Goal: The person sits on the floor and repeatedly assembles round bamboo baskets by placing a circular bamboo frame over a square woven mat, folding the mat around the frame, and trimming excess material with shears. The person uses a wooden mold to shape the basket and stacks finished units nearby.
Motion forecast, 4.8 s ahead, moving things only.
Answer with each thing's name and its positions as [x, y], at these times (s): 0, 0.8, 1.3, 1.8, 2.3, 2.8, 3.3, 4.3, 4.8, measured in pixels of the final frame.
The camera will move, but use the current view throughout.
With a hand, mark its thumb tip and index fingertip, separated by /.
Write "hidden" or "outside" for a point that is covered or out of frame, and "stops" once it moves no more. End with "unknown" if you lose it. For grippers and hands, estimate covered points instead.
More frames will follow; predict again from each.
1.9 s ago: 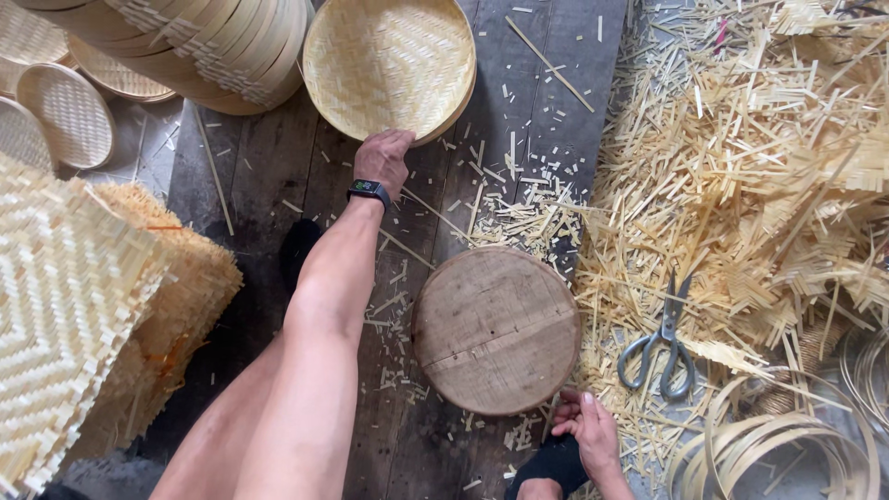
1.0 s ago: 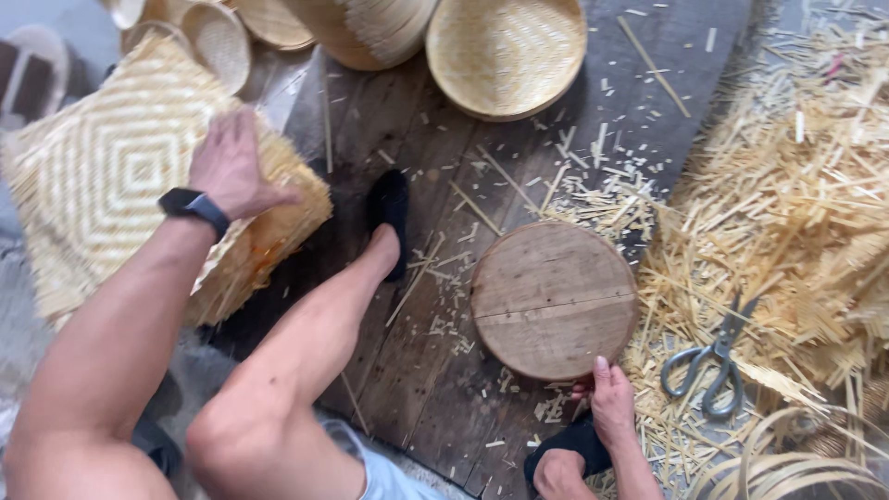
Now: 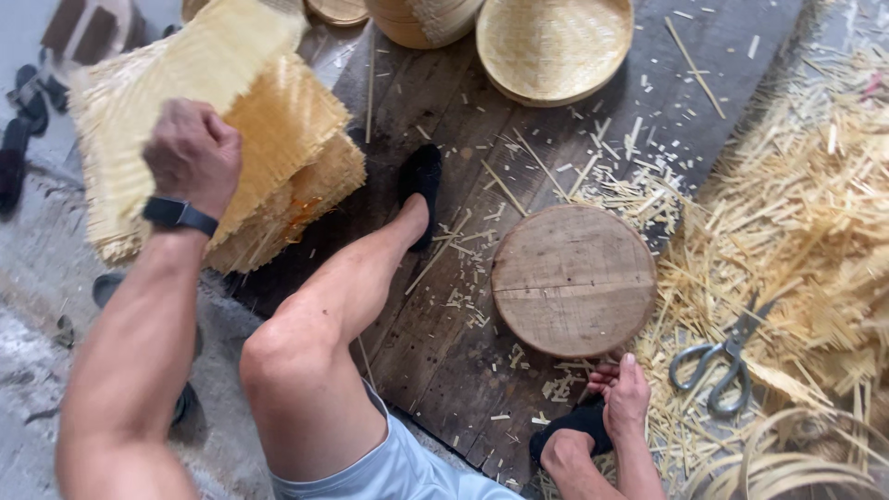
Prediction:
woven bamboo mat: [208, 83] [573, 288] [576, 284] [583, 287] [628, 328] [584, 284] [568, 274] [581, 275] [581, 275]
bamboo hoop: outside outside outside outside outside outside outside [709, 286] [633, 307]
left hand: [212, 115]/[212, 121] [512, 269]/[494, 252] [510, 261]/[494, 260] [517, 264]/[502, 262] [588, 356]/[590, 356] [521, 258]/[508, 255] [522, 254]/[502, 230] [567, 212]/[588, 226] [549, 199]/[548, 225]
right hand: [632, 357]/[612, 358] [629, 346]/[633, 343] [635, 344]/[640, 339] [569, 330]/[596, 293] [566, 334]/[587, 298] [568, 328]/[593, 292] [748, 471]/[757, 477] outside [775, 325]/[769, 299]

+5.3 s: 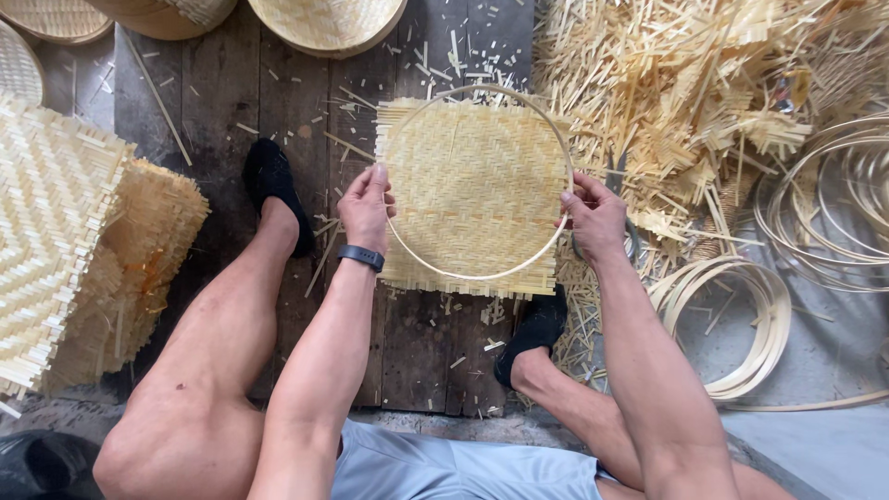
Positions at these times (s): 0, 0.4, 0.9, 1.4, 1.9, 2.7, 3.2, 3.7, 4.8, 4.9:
woven bamboo mat: [474, 196] [474, 196] [474, 196] [474, 196] [474, 196] [477, 187] [473, 200] [471, 209] [462, 216] [459, 207]
bamboo hoop: [478, 182] [473, 189] [474, 195] [471, 193] [472, 195] [475, 156] [479, 152] [477, 171] [461, 208] [458, 206]
left hand: [382, 168]/[384, 167] [393, 200]/[385, 178] [395, 198]/[384, 186] [392, 202]/[387, 197] [395, 205]/[386, 199] [471, 112]/[473, 108] [473, 105]/[466, 117] [470, 115]/[459, 118] [379, 162]/[375, 176] [372, 167]/[367, 176]
right hand: [562, 194]/[568, 174] [548, 209]/[555, 185] [547, 211]/[554, 197] [545, 212]/[554, 200] [547, 215]/[552, 202] [450, 199]/[460, 168] [525, 100]/[525, 117] [536, 125]/[539, 144] [515, 134]/[525, 123] [582, 160]/[595, 159]

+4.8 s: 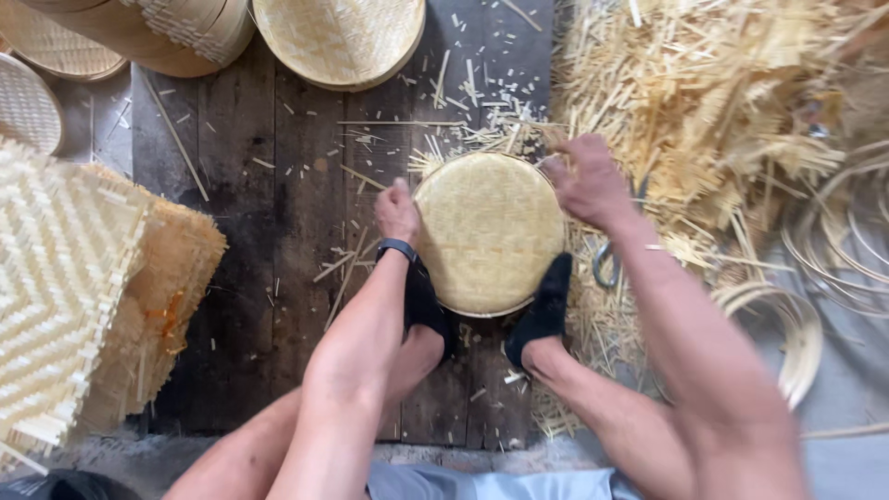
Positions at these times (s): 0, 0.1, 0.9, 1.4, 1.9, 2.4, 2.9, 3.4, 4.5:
woven bamboo mat: [488, 232] [484, 225] [493, 227] [515, 221] [503, 238] [505, 249] [503, 231] [502, 229] [496, 245]
round wooden mold: hidden hidden hidden [515, 222] [503, 238] [505, 249] [504, 231] [503, 229] [496, 242]
bamboo hoop: [488, 233] [484, 227] [493, 228] [515, 222] [503, 238] [505, 249] [504, 231] [503, 229] [496, 244]
gray metal shears: [620, 243] [620, 243] [620, 243] [620, 243] [620, 243] [620, 243] [636, 246] [587, 232] [589, 241]
left hand: [404, 180]/[400, 192] [397, 186]/[392, 194] [402, 195]/[415, 206] [403, 191]/[432, 195] [483, 258]/[450, 224] [501, 250]/[468, 216] [542, 258]/[526, 200] [536, 258]/[532, 201] [496, 287]/[534, 248]
right hand: [546, 162]/[557, 149] [618, 192]/[632, 189] [581, 215]/[562, 217] [618, 203]/[590, 204] [518, 238]/[520, 195] [610, 229]/[613, 220] [613, 281]/[626, 279] [591, 250]/[615, 244] [607, 248]/[616, 248]

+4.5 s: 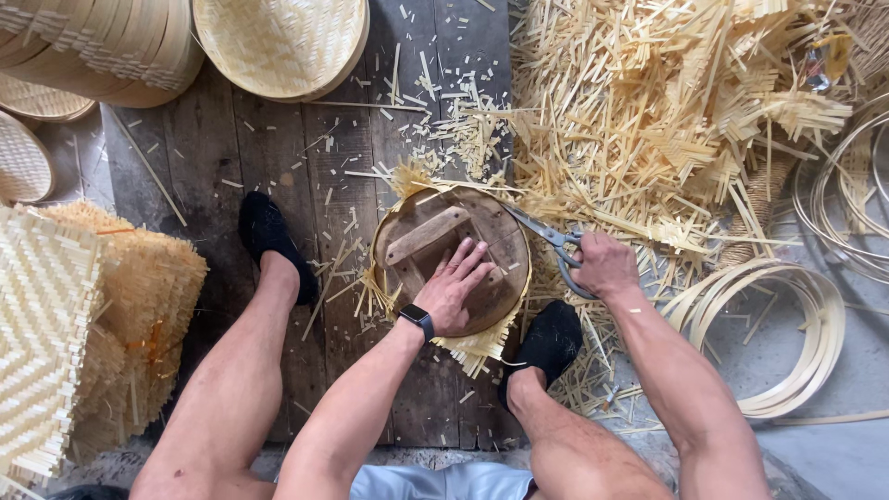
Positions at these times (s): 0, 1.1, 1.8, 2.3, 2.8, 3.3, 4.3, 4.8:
woven bamboo mat: [451, 264] [443, 271] [441, 273] [442, 273] [436, 273] stops
round wooden mold: [451, 261] [443, 270] [441, 273] [442, 273] [436, 273] stops
bamboo hoop: [451, 262] [443, 271] [441, 273] [442, 273] [436, 273] stops
gray metal shears: [557, 243] [538, 236] [511, 223] [506, 223] [507, 224] [517, 234] [519, 232] [507, 229]
left hand: [458, 307]/[491, 263] [483, 311]/[458, 253] [466, 329]/[464, 266] [441, 330]/[466, 278] [488, 286]/[444, 238] [482, 303]/[454, 245] [455, 323]/[469, 265] [491, 281]/[444, 250]
right hand: [575, 249]/[586, 248] [563, 245]/[571, 237] [526, 236]/[550, 224] [534, 234]/[552, 228] [535, 245]/[547, 222] [538, 247]/[551, 242] [523, 235]/[549, 229] [527, 233]/[539, 223]

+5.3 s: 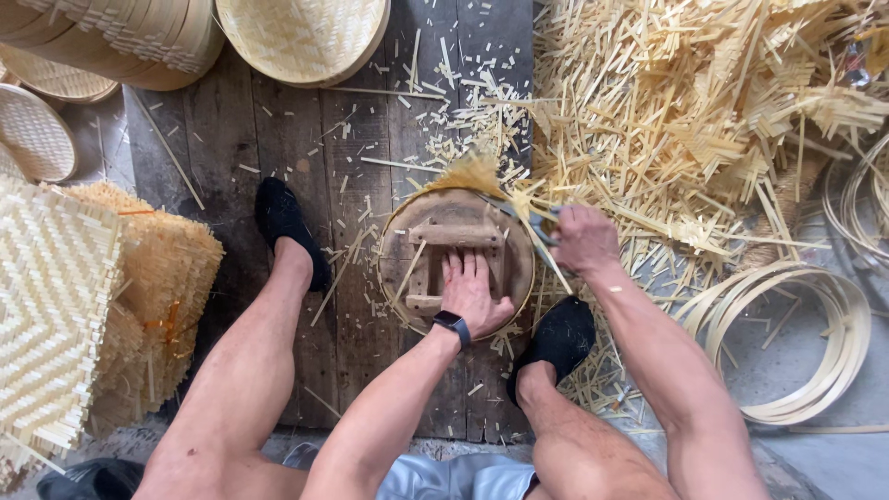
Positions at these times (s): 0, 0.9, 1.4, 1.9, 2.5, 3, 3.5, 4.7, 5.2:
woven bamboo mat: [457, 261] [463, 264] [464, 268] [464, 271] [470, 271] [468, 270] [473, 268] [470, 251] [474, 215]
round wooden mold: [457, 261] [463, 264] [464, 268] [464, 271] [470, 271] [470, 271] [471, 269] [470, 252] [489, 242]
bamboo hoop: [457, 261] [463, 264] [464, 268] [464, 271] [470, 271] [468, 270] [473, 268] [470, 251] [477, 219]
gray metal shears: [536, 219] [540, 219] [531, 215] [530, 214] [649, 208] [641, 213] stops
left hand: [505, 300]/[476, 248] [475, 327]/[486, 269] [456, 330]/[488, 284] [448, 328]/[483, 299] [500, 232]/[502, 226] [506, 209]/[501, 201] [428, 214]/[420, 216] [419, 296]/[412, 297] [447, 273]/[428, 249]
right hand: [563, 227]/[573, 228] [580, 227]/[576, 221] [555, 231]/[571, 214] [557, 241]/[577, 225] [625, 249]/[671, 236] [535, 265]/[539, 266] [534, 283]/[539, 280] [538, 272]/[549, 265] [506, 231]/[483, 213]

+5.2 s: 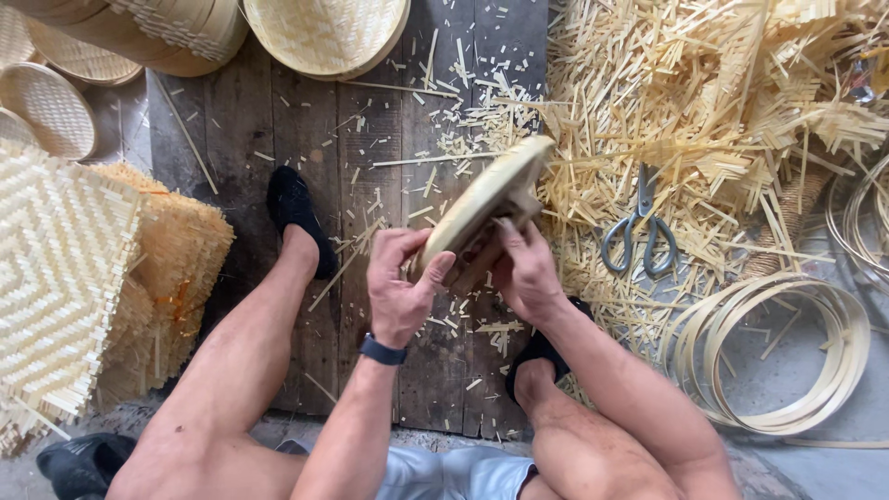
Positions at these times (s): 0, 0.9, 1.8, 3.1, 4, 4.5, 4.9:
woven bamboo mat: [478, 201] [433, 224] [437, 112] [259, 18] stops
round wooden mold: [490, 233] hidden [447, 228] [447, 228] [447, 228] [447, 228] hidden
bamboo hoop: [481, 206] [433, 224] [437, 112] [260, 18] stops
woven bamboo mat: [44, 271] [44, 271] [44, 271] [44, 271] [57, 249] [72, 176] [460, 236]
left hand: [449, 262]/[431, 240] [348, 170]/[356, 185] [414, 201]/[435, 189] [254, 148]/[212, 88] [71, 288]/[64, 285] [23, 269]/[46, 284] [469, 344]/[473, 322]
right hand: [507, 224]/[486, 208] [552, 270]/[508, 280] [539, 295]/[526, 300] [551, 294]/[539, 299] [550, 276]/[540, 281] [545, 278]/[532, 282] [536, 256]/[532, 251]

